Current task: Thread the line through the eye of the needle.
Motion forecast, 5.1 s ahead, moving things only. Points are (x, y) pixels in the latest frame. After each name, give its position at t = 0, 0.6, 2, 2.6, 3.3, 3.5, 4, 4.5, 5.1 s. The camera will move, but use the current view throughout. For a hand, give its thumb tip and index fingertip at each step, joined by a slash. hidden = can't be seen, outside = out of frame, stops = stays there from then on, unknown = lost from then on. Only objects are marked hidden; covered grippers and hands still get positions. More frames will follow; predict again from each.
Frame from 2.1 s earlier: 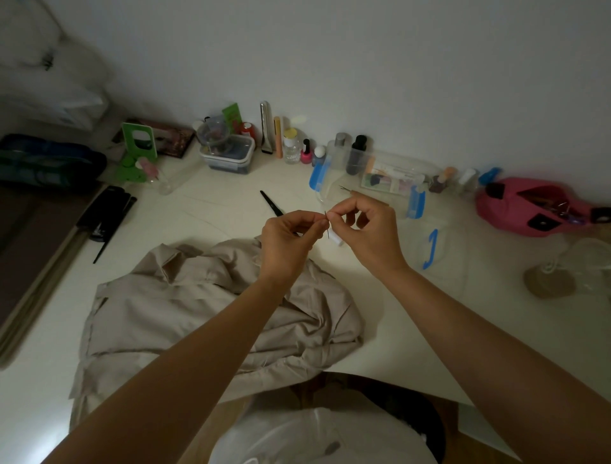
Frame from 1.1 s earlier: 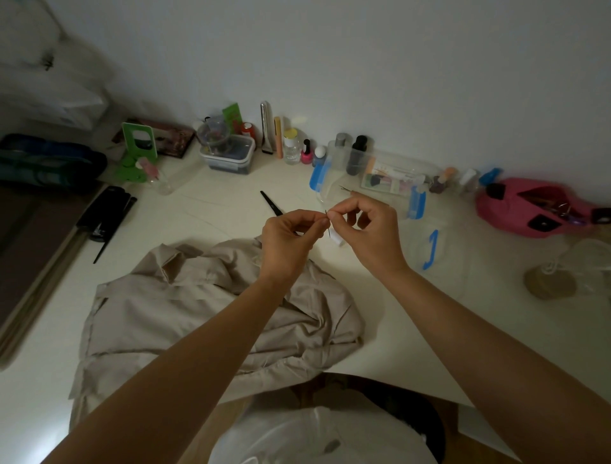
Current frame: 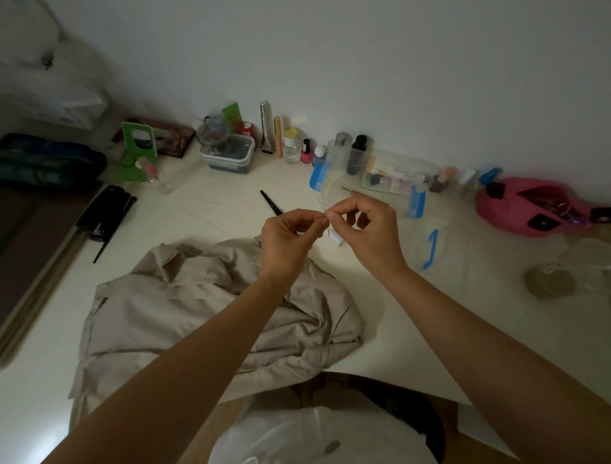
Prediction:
sewing needle: (327, 229) (328, 230) (327, 229) (328, 228) (327, 228) (327, 228) (327, 227) (328, 227) (332, 240)
left hand: (325, 217)/(329, 215) (325, 220)/(328, 217) (325, 220)/(327, 218) (325, 219)/(327, 218) (325, 218)/(328, 217) (324, 218)/(327, 218) (325, 219)/(327, 217) (322, 216)/(324, 209) (310, 210)/(315, 212)

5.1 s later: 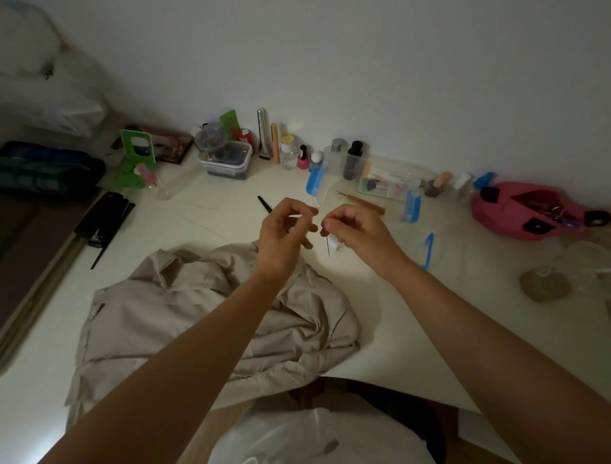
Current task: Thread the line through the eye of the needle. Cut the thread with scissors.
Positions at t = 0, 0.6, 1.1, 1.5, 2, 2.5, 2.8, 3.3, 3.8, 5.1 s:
sewing needle: (327, 245) (335, 209) (338, 199) (339, 191) (373, 151) (366, 151) (377, 140) (380, 133) (397, 116) hidden
white thread strand: (319, 220) (305, 207) (305, 205) (302, 196) hidden hidden hidden hidden hidden hidden
left hand: (306, 215)/(311, 217) (283, 211)/(286, 216) (281, 211)/(284, 216) (265, 202)/(268, 208) (270, 221)/(270, 222) (332, 195)/(344, 186) (327, 193)/(335, 203) (319, 182)/(317, 164) (327, 185)/(334, 199) (324, 156)/(343, 159)
right hand: (324, 222)/(321, 225) (335, 213)/(326, 204) (342, 200)/(336, 195) (352, 193)/(343, 194) (360, 166)/(348, 170) (352, 166)/(342, 170) (364, 157)/(352, 160) (367, 151)/(355, 158) (383, 135)/(370, 138) (345, 170)/(343, 151)

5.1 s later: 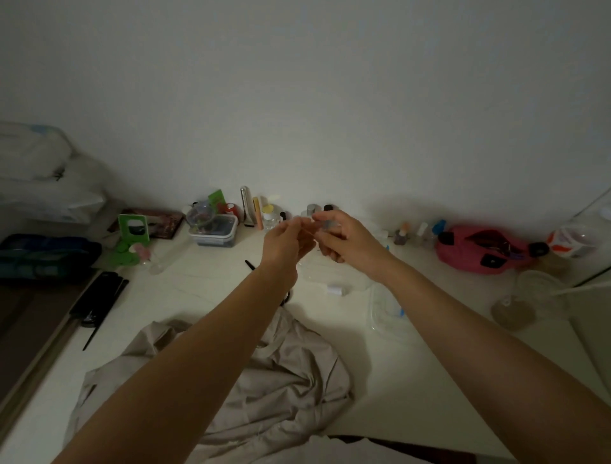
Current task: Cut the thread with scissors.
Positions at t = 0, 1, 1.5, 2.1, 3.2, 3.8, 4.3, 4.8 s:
white thread strand: hidden hidden hidden hidden hidden (311, 258) (304, 266) (294, 272)
left hand: (298, 223)/(313, 224) (309, 259)/(320, 248) (251, 220)/(263, 225) (295, 248)/(301, 236) (284, 251)/(293, 232) (311, 257)/(310, 259) (289, 267)/(291, 271) (283, 272)/(294, 271)
right hand: (316, 233)/(313, 218) (308, 251)/(308, 262) (330, 249)/(325, 255) (315, 251)/(312, 256) (316, 254)/(315, 255) (323, 256)/(322, 260) (323, 262)/(321, 266) (292, 272)/(294, 275)

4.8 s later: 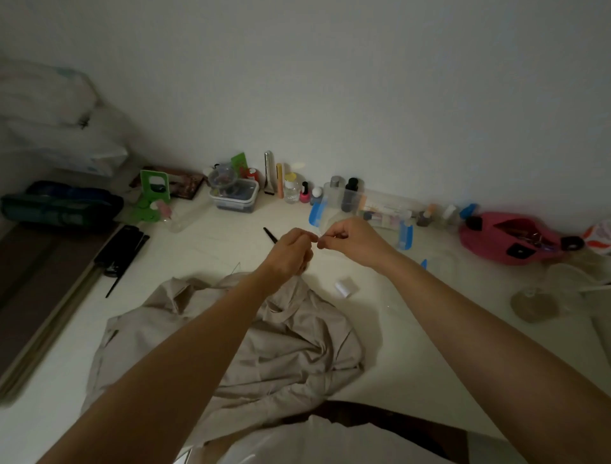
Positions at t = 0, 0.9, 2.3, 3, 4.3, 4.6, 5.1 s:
white thread strand: (317, 241) (309, 245) (278, 249) (271, 257) hidden hidden hidden
black scissors: (272, 237) (272, 237) (272, 237) (272, 237) (288, 259) (280, 263) (280, 238)
left hand: (306, 240)/(316, 240) (297, 248)/(297, 248) (265, 253)/(266, 250) (253, 263)/(256, 253) (242, 257)/(244, 259) (245, 259)/(247, 261) (245, 261)/(246, 263)
right hand: (315, 241)/(316, 244) (336, 222)/(322, 235) (292, 236)/(286, 253) (277, 251)/(277, 256) (290, 266)/(299, 266) (290, 266)/(298, 270) (283, 253)/(286, 260)

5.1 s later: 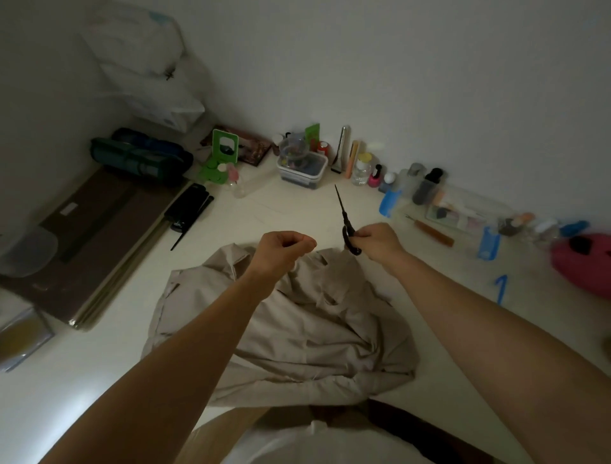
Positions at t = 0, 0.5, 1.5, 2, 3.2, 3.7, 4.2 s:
white thread strand: hidden hidden (403, 303) hidden (418, 293) hidden hidden
black scissors: (347, 223) (404, 208) (410, 271) (394, 281) (442, 215) (405, 275) (374, 257)
left hand: (313, 243)/(314, 246) (342, 234)/(345, 235) (303, 214)/(307, 218) (294, 226)/(297, 228) (348, 217)/(349, 222) (364, 241)/(368, 242) (374, 228)/(380, 235)
right hand: (348, 240)/(349, 247) (408, 191)/(385, 239) (400, 267)/(410, 292) (405, 295)/(409, 307) (443, 198)/(453, 209) (399, 258)/(394, 270) (376, 254)/(387, 241)

